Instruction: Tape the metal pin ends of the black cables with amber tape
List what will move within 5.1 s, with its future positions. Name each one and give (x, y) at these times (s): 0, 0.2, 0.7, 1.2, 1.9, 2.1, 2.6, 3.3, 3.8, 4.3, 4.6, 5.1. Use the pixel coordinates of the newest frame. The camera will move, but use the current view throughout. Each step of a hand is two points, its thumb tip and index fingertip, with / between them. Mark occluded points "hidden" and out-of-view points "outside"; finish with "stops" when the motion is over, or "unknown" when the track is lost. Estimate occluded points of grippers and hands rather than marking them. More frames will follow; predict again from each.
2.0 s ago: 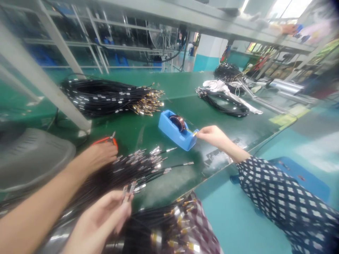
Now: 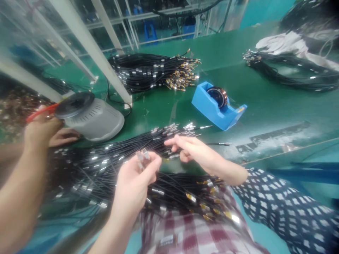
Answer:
bunch of black cables with metal ends: (144, 158) (143, 157) (155, 156) (158, 157) (157, 157) (155, 157) (152, 155) (155, 155) (156, 157) (156, 152) (159, 155) (161, 157)
piece of amber tape: (166, 158) (165, 158) (165, 157) (163, 157) (163, 156) (161, 156) (158, 153) (160, 154) (160, 156) hidden hidden hidden
left hand: (162, 157)/(159, 162) (162, 155)/(157, 160) (164, 159)/(160, 151) (166, 161)/(164, 153) (164, 158)/(162, 154) (166, 160)/(160, 162) (163, 157)/(159, 159) (163, 157)/(162, 163) (167, 162)/(164, 169) (164, 157)/(161, 159) (167, 158)/(163, 163) (167, 160)/(163, 161)
right hand: (173, 135)/(164, 147) (163, 154)/(163, 155) (165, 158)/(170, 158) (164, 157)/(167, 160) (164, 156)/(167, 160) (163, 154)/(165, 158) (158, 158)/(162, 154) (159, 154)/(163, 156) (159, 159)/(162, 159) (188, 146)/(192, 166) (238, 100)/(236, 104) (236, 106)/(235, 109)

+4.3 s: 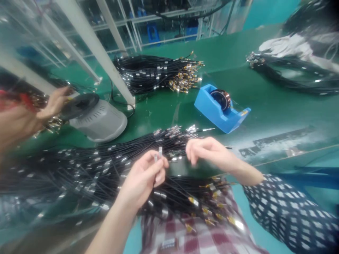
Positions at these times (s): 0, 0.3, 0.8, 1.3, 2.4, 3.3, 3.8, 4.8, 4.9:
bunch of black cables with metal ends: (158, 156) (162, 158) (163, 161) (164, 161) hidden (152, 165) (151, 160) (162, 165) (163, 165)
piece of amber tape: hidden hidden hidden (243, 111) (214, 142) (169, 164) (166, 164) stops
right hand: (190, 151)/(195, 170) (240, 105)/(238, 108) (238, 111)/(236, 113) (245, 111)/(243, 113) (215, 143)/(215, 146) (170, 157)/(171, 169) (165, 166)/(169, 166) stops

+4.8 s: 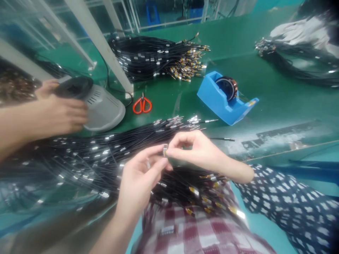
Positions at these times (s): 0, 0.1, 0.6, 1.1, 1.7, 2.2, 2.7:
bunch of black cables with metal ends: (164, 154) (164, 154) (160, 152) (156, 151) (159, 152) (159, 152) (156, 152)
piece of amber tape: (165, 152) (165, 153) (162, 152) (160, 149) (160, 151) (159, 151) (156, 153)
left hand: (168, 158)/(164, 147) (168, 157)/(165, 147) (168, 157)/(161, 153) (164, 154)/(158, 160) (165, 154)/(163, 163) (166, 158)/(164, 162) (139, 139)/(146, 143)
right hand: (167, 152)/(170, 156) (167, 152)/(170, 156) (163, 153)/(166, 157) (163, 147)/(163, 150) (161, 150)/(165, 154) (158, 153)/(162, 157) (161, 139)/(158, 144)

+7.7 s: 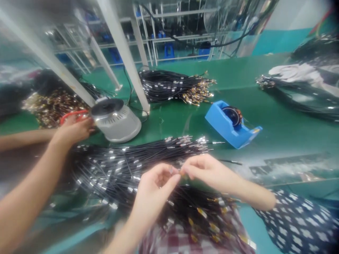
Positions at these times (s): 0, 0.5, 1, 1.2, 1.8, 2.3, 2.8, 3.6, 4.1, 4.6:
bunch of black cables with metal ends: (174, 171) (162, 165) (174, 168) (174, 168) (174, 167) (170, 166) (171, 167) (172, 166) (165, 167) (180, 180)
piece of amber tape: (182, 171) (176, 169) (174, 170) (174, 169) (175, 168) (172, 166) (172, 167) (172, 167) (165, 168) (180, 180)
left hand: (181, 174)/(179, 175) (175, 167)/(171, 170) (176, 174)/(174, 164) (177, 174)/(175, 164) (174, 167)/(176, 166) (177, 172)/(170, 174) (176, 171)/(173, 176) (177, 171)/(174, 175) (170, 170)/(170, 178) (181, 184)/(178, 187)
right hand: (183, 170)/(193, 182) (177, 168)/(178, 170) (175, 170)/(179, 172) (174, 169)/(178, 171) (176, 169)/(179, 172) (178, 159)/(175, 163) (174, 166)/(175, 171) (173, 167)/(175, 171) (172, 159)/(173, 163) (186, 160)/(187, 164)

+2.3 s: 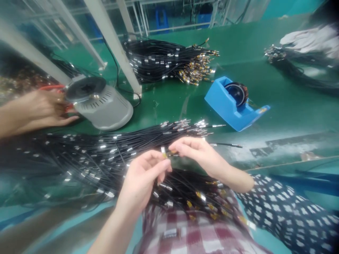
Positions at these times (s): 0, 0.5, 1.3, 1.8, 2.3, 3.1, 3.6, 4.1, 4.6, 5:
bunch of black cables with metal ends: (164, 155) (166, 155) (166, 154) (159, 156) (177, 167) (189, 204) hidden hidden hidden hidden
black cable with metal pin end: hidden hidden hidden hidden hidden (182, 153) (188, 157) (185, 152) (174, 174) (165, 178)
piece of amber tape: (167, 154) (166, 156) (167, 155) (159, 157) (177, 167) (191, 204) hidden hidden hidden hidden
left hand: (173, 160)/(165, 163) (171, 159)/(169, 164) (172, 159)/(169, 163) (165, 159)/(165, 166) (178, 171)/(175, 175) (185, 200)/(187, 206) (183, 165)/(188, 161) (180, 167)/(181, 171) (184, 177)/(193, 183) (111, 81)/(119, 80)
right hand: (173, 147)/(170, 151) (168, 154)/(170, 159) (167, 155)/(171, 159) (166, 147)/(168, 150) (183, 147)/(184, 151) (192, 152)/(190, 151) (205, 157)/(198, 155) (204, 128)/(199, 132) (171, 168)/(178, 175) (108, 106)/(109, 109)

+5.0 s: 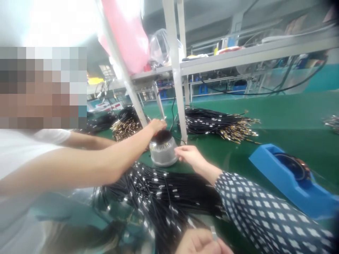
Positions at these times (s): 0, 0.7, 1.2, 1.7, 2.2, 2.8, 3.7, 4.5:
black cable with metal pin end: (214, 236) (210, 234) (217, 207) (239, 222) (239, 224) (239, 224) (235, 216) (236, 219)
piece of amber tape: (174, 150) (166, 154) (237, 210) (246, 223) (245, 224) (243, 224) (237, 217) (236, 219)
left hand: (185, 138)/(187, 137) (182, 122)/(184, 123) (235, 216)/(230, 218) (250, 233)/(234, 213) (250, 236)/(237, 214) (251, 238)/(238, 215) (248, 229)/(238, 234) (247, 227)/(236, 227)
right hand: (175, 150)/(175, 152) (169, 155)/(170, 159) (240, 215)/(246, 223) (248, 228)/(251, 231) (248, 225)/(252, 230) (247, 228)/(253, 232) (243, 219)/(244, 227) (237, 217)/(240, 221)

